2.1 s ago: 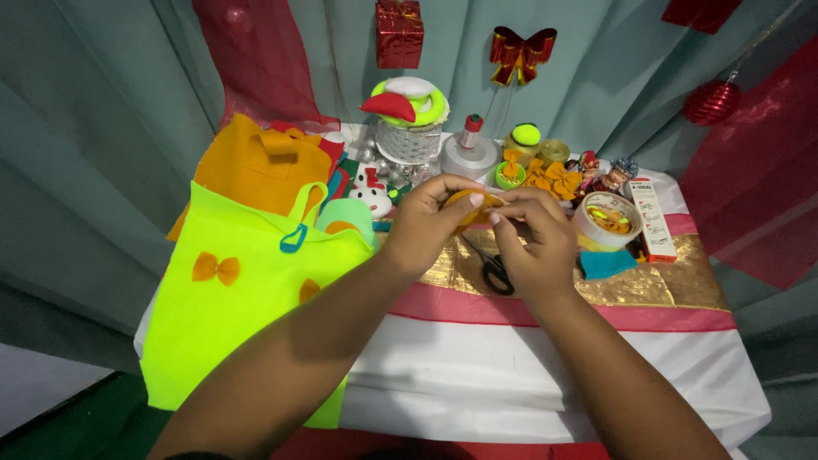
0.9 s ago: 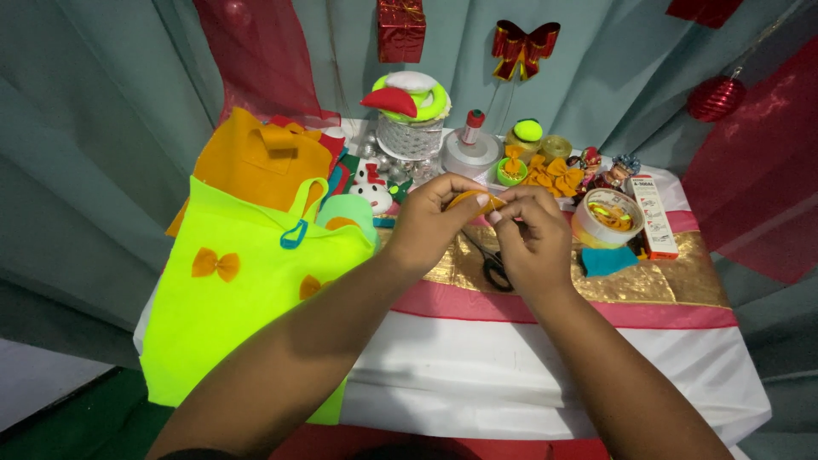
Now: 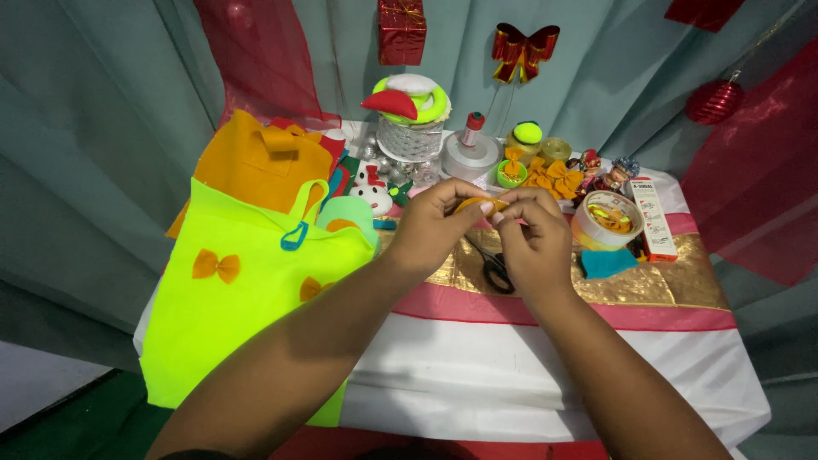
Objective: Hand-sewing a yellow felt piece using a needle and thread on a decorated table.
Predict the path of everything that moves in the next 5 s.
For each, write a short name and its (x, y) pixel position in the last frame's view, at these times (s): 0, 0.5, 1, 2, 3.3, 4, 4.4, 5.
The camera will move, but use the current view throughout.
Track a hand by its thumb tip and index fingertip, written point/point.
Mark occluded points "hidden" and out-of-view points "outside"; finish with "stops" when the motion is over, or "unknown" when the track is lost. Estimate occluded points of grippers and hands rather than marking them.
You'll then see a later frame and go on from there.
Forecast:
yellow-orange felt piece: (478, 204) (478, 204) (477, 209) (469, 205) (467, 205) (492, 239) (500, 261) (500, 247)
sewing needle with white thread: (500, 207) (501, 207) (502, 208) (489, 216) (513, 204) (592, 174) (579, 180) (517, 206)
left hand: (492, 207)/(495, 194) (488, 205)/(492, 192) (493, 212)/(497, 198) (476, 190)/(479, 177) (459, 186)/(466, 179) (488, 229)/(498, 221) (501, 258)/(516, 253) (493, 229)/(506, 217)
right hand: (500, 209)/(500, 223) (502, 210)/(500, 223) (505, 211)/(501, 225) (480, 224)/(485, 206) (502, 202)/(517, 208) (604, 160)/(612, 168) (584, 166)/(589, 170) (534, 210)/(515, 199)

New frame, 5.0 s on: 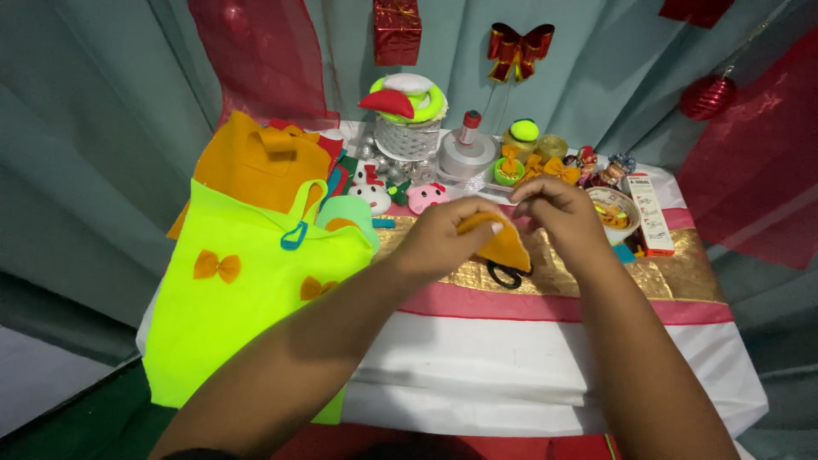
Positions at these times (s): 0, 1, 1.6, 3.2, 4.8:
yellow-orange felt piece: (500, 243) (500, 257) (500, 266) stops
sewing needle with white thread: (516, 202) (646, 149) (692, 130) (705, 132) hidden
left hand: (493, 225)/(506, 213) (497, 242)/(508, 240) (497, 254)/(511, 254) (486, 271)/(512, 274) (494, 269)/(506, 274)
right hand: (533, 206)/(515, 195) (666, 147)/(674, 142) (708, 146)/(712, 146) (743, 154)/(736, 153) (732, 205)/(733, 215)

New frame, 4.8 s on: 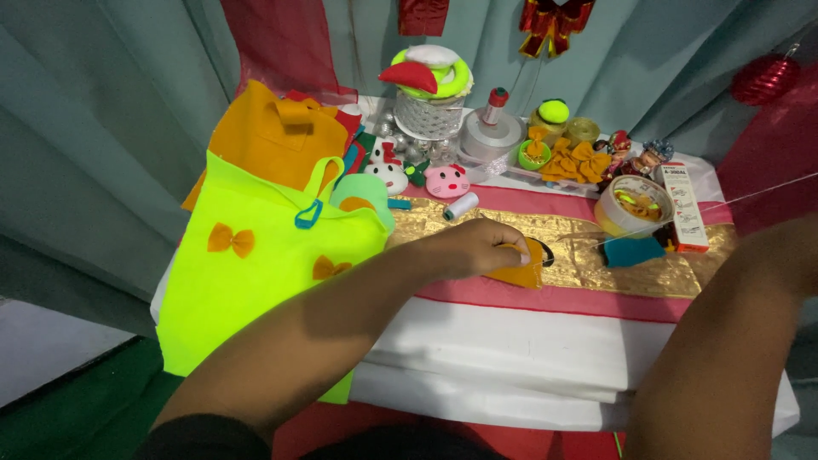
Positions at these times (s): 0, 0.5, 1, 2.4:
yellow-orange felt piece: (520, 264) (506, 248) (490, 211) (494, 207)
left hand: (515, 262)/(526, 267) (515, 232)/(516, 228) (497, 184)/(503, 174) (507, 196)/(507, 185)
right hand: (773, 205)/(773, 215) (787, 154)/(792, 145) (518, 194)/(512, 185) (518, 198)/(516, 188)

